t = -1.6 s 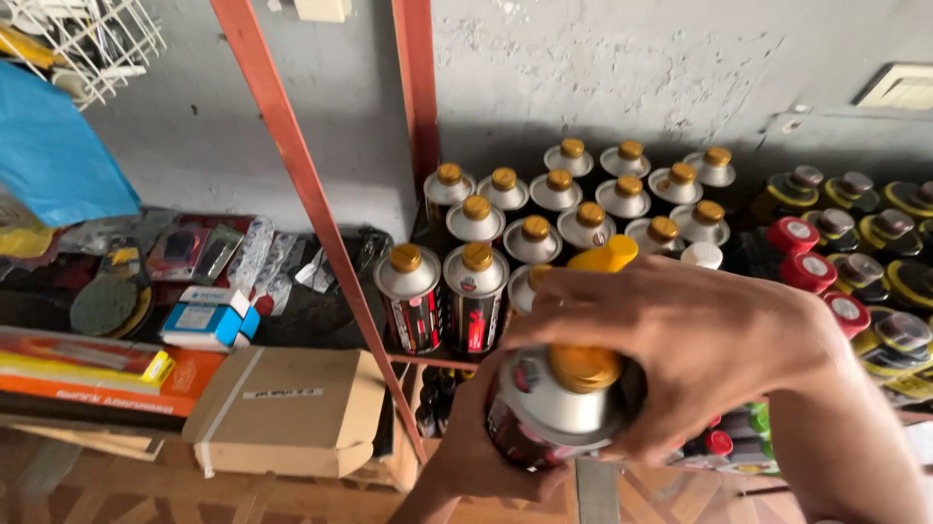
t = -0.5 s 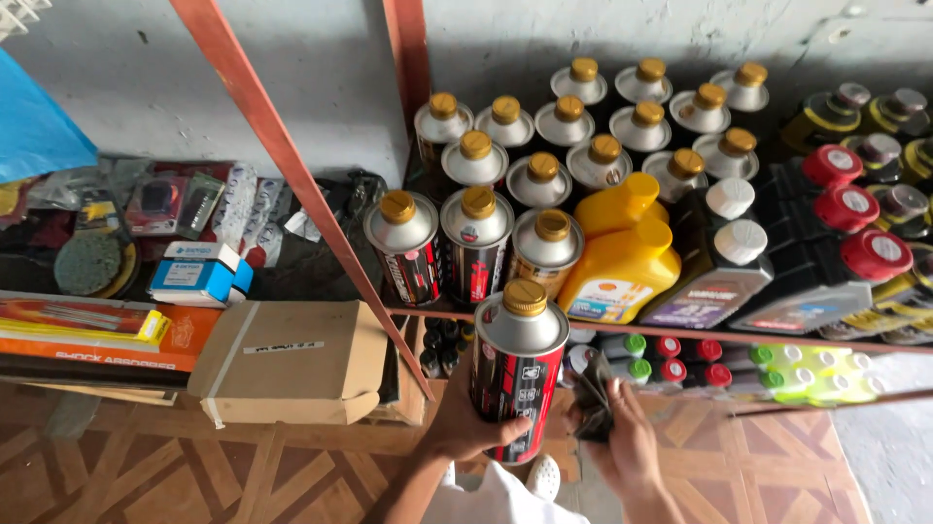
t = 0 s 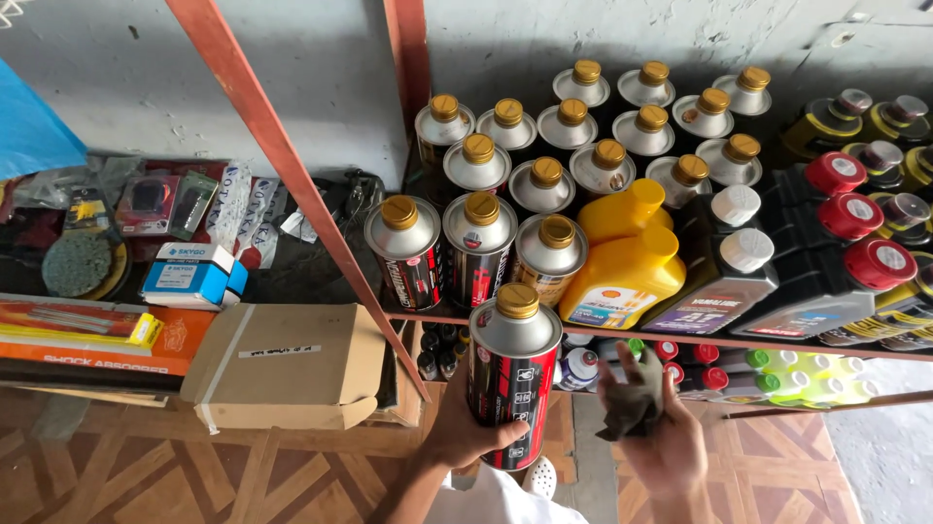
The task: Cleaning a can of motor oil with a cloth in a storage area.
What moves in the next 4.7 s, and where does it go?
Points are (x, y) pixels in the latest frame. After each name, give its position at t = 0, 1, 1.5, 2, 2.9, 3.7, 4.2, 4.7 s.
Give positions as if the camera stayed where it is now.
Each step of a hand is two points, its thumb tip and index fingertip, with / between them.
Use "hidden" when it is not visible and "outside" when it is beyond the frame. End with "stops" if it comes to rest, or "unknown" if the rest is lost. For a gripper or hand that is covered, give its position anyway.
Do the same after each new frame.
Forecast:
black and red motor oil can with gold cap: (512, 381) (523, 366) (500, 362) (494, 367) (508, 377) (494, 379) (498, 375) (498, 366)
dark grey-green cloth: (631, 403) (536, 411) (523, 415) (524, 418) (512, 344) (501, 402) (519, 409) (528, 400)
left hand: (519, 430)/(505, 344) (526, 400)/(502, 336) (481, 385)/(490, 320) (470, 384)/(491, 331) (477, 372)/(511, 355) (479, 385)/(480, 340) (479, 379)/(484, 334) (474, 361)/(485, 321)
right hand: (672, 375)/(641, 346) (540, 456)/(563, 374) (519, 482)/(540, 384) (531, 416)/(537, 376) (516, 444)/(514, 345) (523, 458)/(499, 428) (517, 454)/(528, 408) (524, 465)/(510, 427)

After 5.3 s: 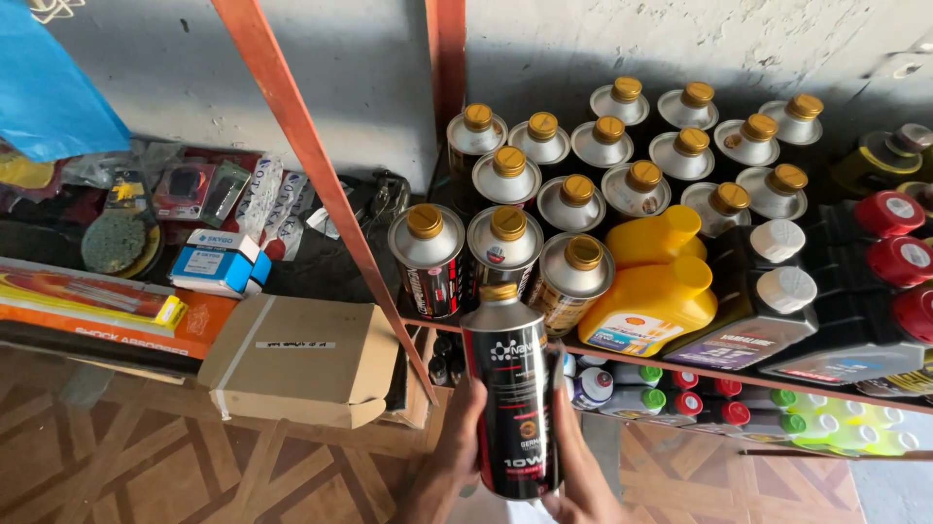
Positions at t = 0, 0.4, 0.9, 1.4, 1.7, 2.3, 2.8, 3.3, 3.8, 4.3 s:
black and red motor oil can with gold cap: (510, 397) (511, 399) (509, 399) (517, 395) (522, 403) (525, 393) (524, 382) (552, 389) (541, 391) (526, 404)
dark grey-green cloth: (557, 390) (555, 419) (524, 409) (543, 381) (568, 407) (573, 405) (559, 447) (583, 432) (584, 363) (554, 340)
left hand: (482, 387)/(516, 349) (483, 390)/(506, 366) (485, 399)/(517, 382) (492, 393)/(516, 368) (514, 396)/(512, 343) (516, 392)/(520, 346) (517, 382)/(522, 337) (547, 398)/(533, 329) (530, 388)/(530, 339) (504, 393)/(518, 356)
right hand: (540, 496)/(550, 389) (534, 483)/(532, 444) (526, 479)/(509, 443) (525, 458)/(503, 420) (557, 499)/(552, 404) (566, 494)/(562, 395) (539, 479)/(543, 428) (559, 470)/(562, 433) (522, 490)/(542, 391) (529, 473)/(532, 356)

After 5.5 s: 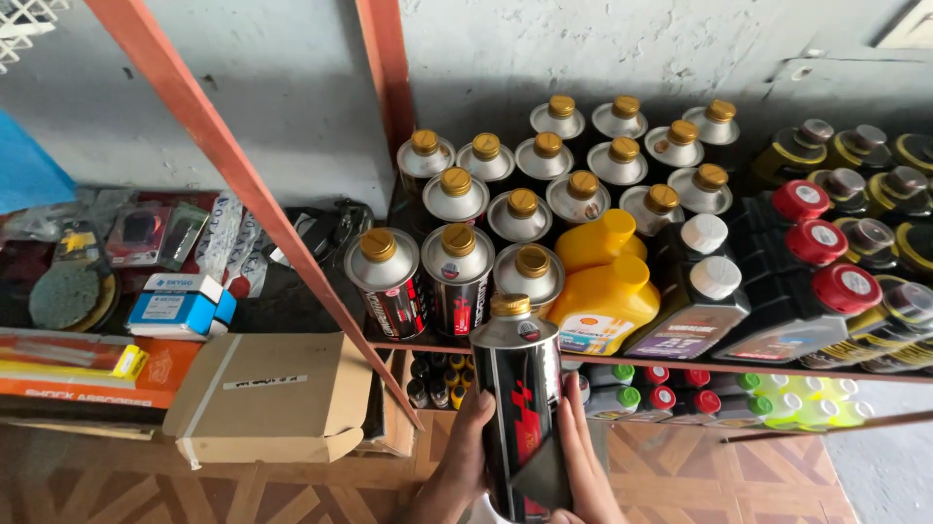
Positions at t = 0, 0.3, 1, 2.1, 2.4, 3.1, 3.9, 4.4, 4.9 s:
black and red motor oil can with gold cap: (520, 415) (539, 433) (506, 420) (549, 417) (530, 408) (503, 424) (537, 399) (489, 388) (487, 391)
dark grey-green cloth: (544, 470) (557, 407) (522, 481) (572, 472) (547, 433) (541, 476) (559, 422) (509, 459) (508, 468)
left hand: (492, 401)/(515, 364) (516, 410)/(538, 378) (471, 417)/(509, 367) (518, 428)/(529, 360) (505, 418)/(513, 337) (450, 406)/(501, 390) (536, 422)/(513, 348) (467, 394)/(478, 351) (456, 402)/(481, 363)
right hand: (535, 502)/(553, 400) (573, 449)/(574, 342) (530, 519)/(552, 437) (582, 508)/(604, 381) (543, 495)/(567, 381) (551, 490)/(542, 425) (547, 456)/(582, 388) (510, 491)/(517, 431) (514, 499)/(528, 428)

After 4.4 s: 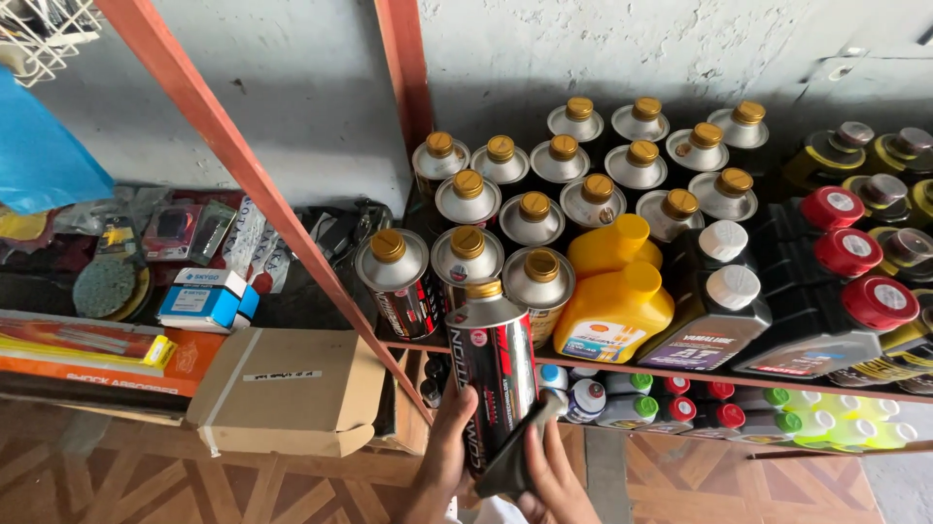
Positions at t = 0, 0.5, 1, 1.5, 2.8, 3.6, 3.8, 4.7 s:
black and red motor oil can with gold cap: (496, 387) (493, 390) (489, 387) (489, 389) (503, 404) (507, 403) (491, 405) (499, 404)
dark grey-green cloth: (515, 458) (512, 468) (503, 469) (501, 467) (530, 497) (536, 412) (514, 417) (538, 413)
left hand: (472, 393)/(485, 350) (461, 400)/(489, 362) (467, 398)/(479, 363) (470, 401)/(475, 360) (467, 411)/(510, 397) (506, 416)/(487, 347) (490, 413)/(476, 350) (489, 414)/(490, 345)
right hand: (515, 491)/(523, 431) (518, 500)/(534, 428) (508, 514)/(509, 451) (515, 480)/(507, 442) (512, 502)/(550, 429) (519, 475)/(546, 366) (496, 504)/(510, 390) (526, 463)/(549, 354)

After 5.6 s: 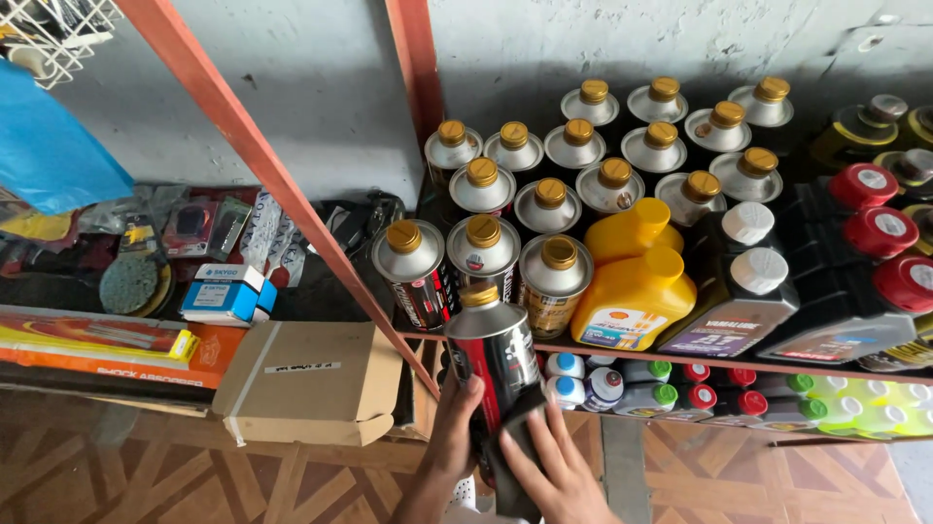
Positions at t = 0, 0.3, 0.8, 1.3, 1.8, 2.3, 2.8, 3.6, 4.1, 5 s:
black and red motor oil can with gold cap: (499, 386) (531, 384) (530, 387) (507, 389) (502, 397) (523, 390) (565, 377) (529, 380) (530, 382) (564, 399)
dark grey-green cloth: (518, 444) (566, 387) (570, 435) (543, 458) (520, 453) (545, 391) (595, 438) (548, 380) (553, 359) (596, 429)
left hand: (480, 384)/(494, 340) (520, 380)/(534, 330) (508, 380)/(539, 333) (498, 393)/(512, 348) (486, 405)/(509, 352) (517, 408)/(525, 342) (548, 394)/(538, 317) (526, 394)/(504, 335) (526, 393)/(516, 331) (555, 445)/(569, 354)
right hand: (520, 472)/(504, 436) (579, 422)/(570, 324) (571, 437)/(575, 360) (539, 488)/(553, 416) (515, 484)/(538, 404) (532, 418)/(574, 318) (570, 455)/(587, 383) (532, 404)/(576, 319) (541, 376)/(584, 288) (586, 445)/(623, 372)

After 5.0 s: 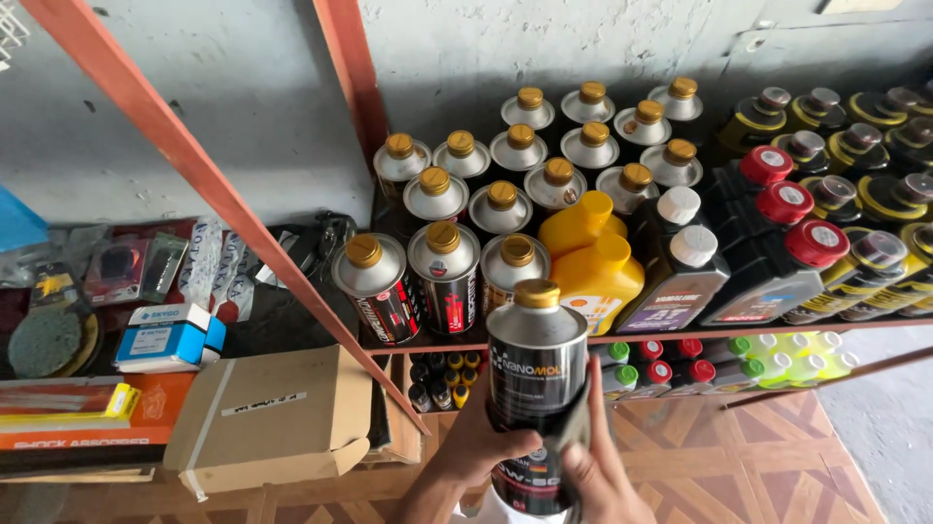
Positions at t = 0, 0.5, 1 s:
black and red motor oil can with gold cap: (536, 400) (552, 414) (575, 426)
dark grey-green cloth: (570, 425) (595, 432) (626, 434)
left hand: (535, 447)/(536, 357) (535, 442)/(571, 389) (550, 435)/(581, 400)
right hand: (563, 442)/(587, 367) (589, 442)/(596, 348) (630, 465)/(641, 375)

